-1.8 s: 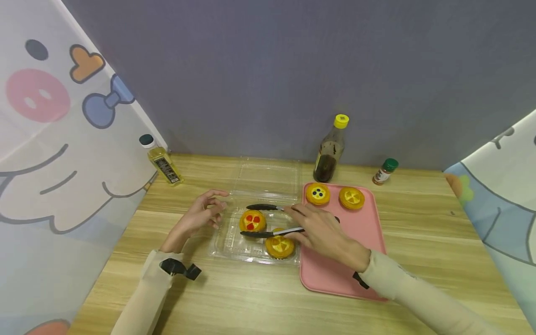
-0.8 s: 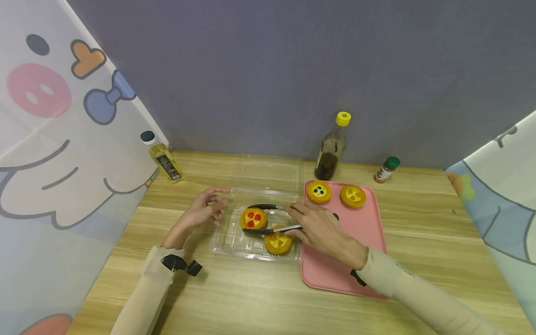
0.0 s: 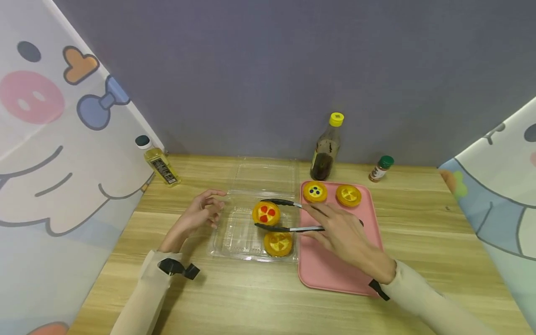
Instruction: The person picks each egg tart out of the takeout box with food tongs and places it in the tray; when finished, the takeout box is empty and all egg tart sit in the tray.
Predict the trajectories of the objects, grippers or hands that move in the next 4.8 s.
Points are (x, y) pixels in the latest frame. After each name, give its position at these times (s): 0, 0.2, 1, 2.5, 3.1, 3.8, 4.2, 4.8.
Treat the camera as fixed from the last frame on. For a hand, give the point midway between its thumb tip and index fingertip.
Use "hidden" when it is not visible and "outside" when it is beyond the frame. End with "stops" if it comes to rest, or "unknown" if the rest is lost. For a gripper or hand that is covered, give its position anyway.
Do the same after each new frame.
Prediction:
metal food tongs with black tips: (295, 217) (306, 216) (346, 217) (342, 226) (342, 218) (312, 223) (304, 228) (301, 232)
egg tart with red topping: (266, 214) (276, 210) (316, 208) (313, 219) stops
right hand: (304, 223) (315, 223) (360, 226) (356, 236) (357, 227) (326, 228) (315, 230) (310, 235)

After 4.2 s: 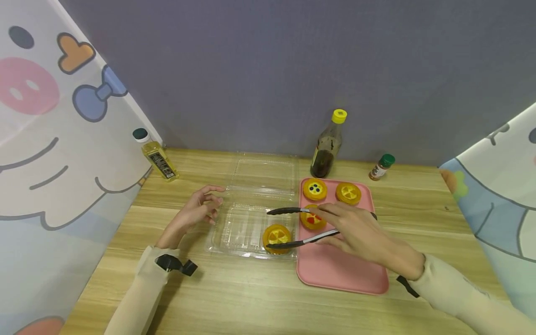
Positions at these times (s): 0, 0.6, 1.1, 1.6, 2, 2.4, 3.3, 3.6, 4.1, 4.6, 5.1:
metal food tongs with black tips: (304, 226) (301, 230) (295, 222) (295, 220) (295, 221) (294, 221) (294, 224) (298, 223) (314, 220) (339, 218) (364, 221)
egg tart with yellow topping: (277, 238) (277, 238) (271, 227) (269, 223) (269, 223) (269, 223) (268, 223) (271, 221) (285, 213) (308, 209) (333, 209)
right hand: (315, 229) (310, 233) (305, 225) (303, 224) (305, 226) (303, 225) (303, 230) (309, 229) (329, 228) (355, 229) (383, 234)

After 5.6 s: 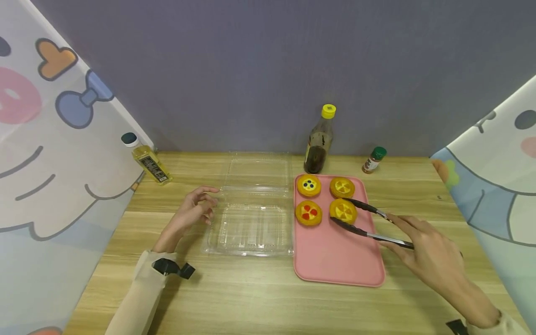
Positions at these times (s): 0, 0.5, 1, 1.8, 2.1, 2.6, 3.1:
metal food tongs with black tips: (372, 221) (370, 226) (368, 225) (392, 212) (404, 208) (412, 211) (410, 213)
right hand: (391, 235) (386, 237) (385, 236) (408, 226) (420, 221) (429, 225) (423, 228)

